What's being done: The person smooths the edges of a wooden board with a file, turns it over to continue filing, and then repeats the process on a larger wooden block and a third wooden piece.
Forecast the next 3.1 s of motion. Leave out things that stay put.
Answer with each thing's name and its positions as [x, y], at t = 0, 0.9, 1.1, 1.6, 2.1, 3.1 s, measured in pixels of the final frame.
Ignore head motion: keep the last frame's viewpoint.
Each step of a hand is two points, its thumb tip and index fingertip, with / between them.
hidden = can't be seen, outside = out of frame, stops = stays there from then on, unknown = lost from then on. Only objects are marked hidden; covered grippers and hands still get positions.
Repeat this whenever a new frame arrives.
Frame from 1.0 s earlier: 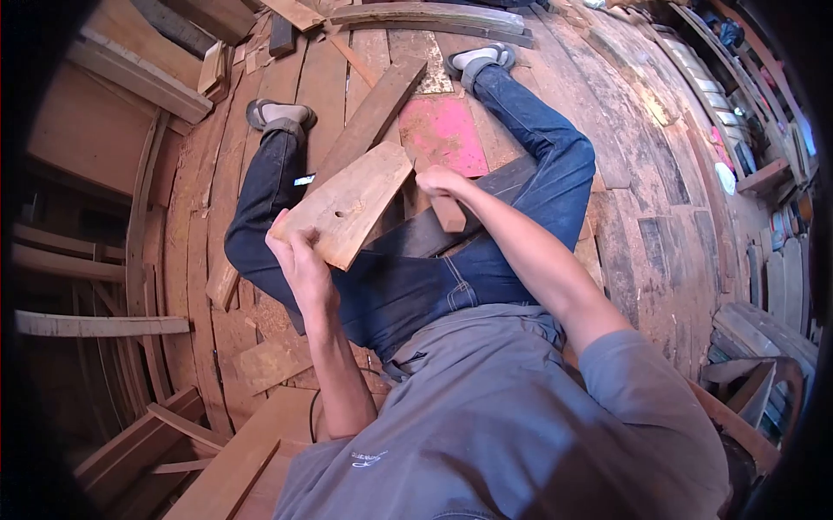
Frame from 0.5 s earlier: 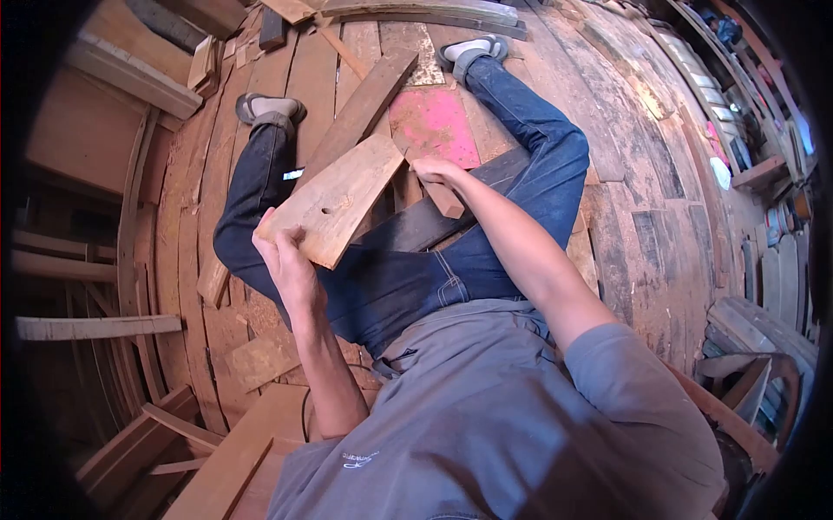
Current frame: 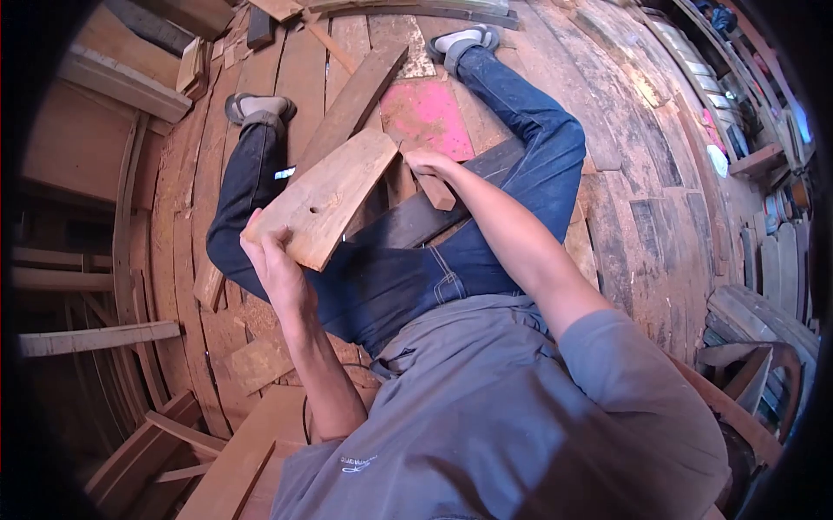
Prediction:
long flat brown file: [424, 177] [381, 232] [409, 196] [390, 211] [356, 234] [402, 188]
left hand: [277, 228]/[263, 208] [246, 230]/[255, 218] [244, 222]/[253, 211] [230, 226]/[246, 213] [231, 227]/[249, 214] [277, 220]/[272, 203]
right hand: [400, 162]/[408, 166] [361, 236]/[386, 234] [391, 201]/[398, 198] [370, 216]/[384, 212] [350, 244]/[373, 238] [386, 198]/[397, 194]

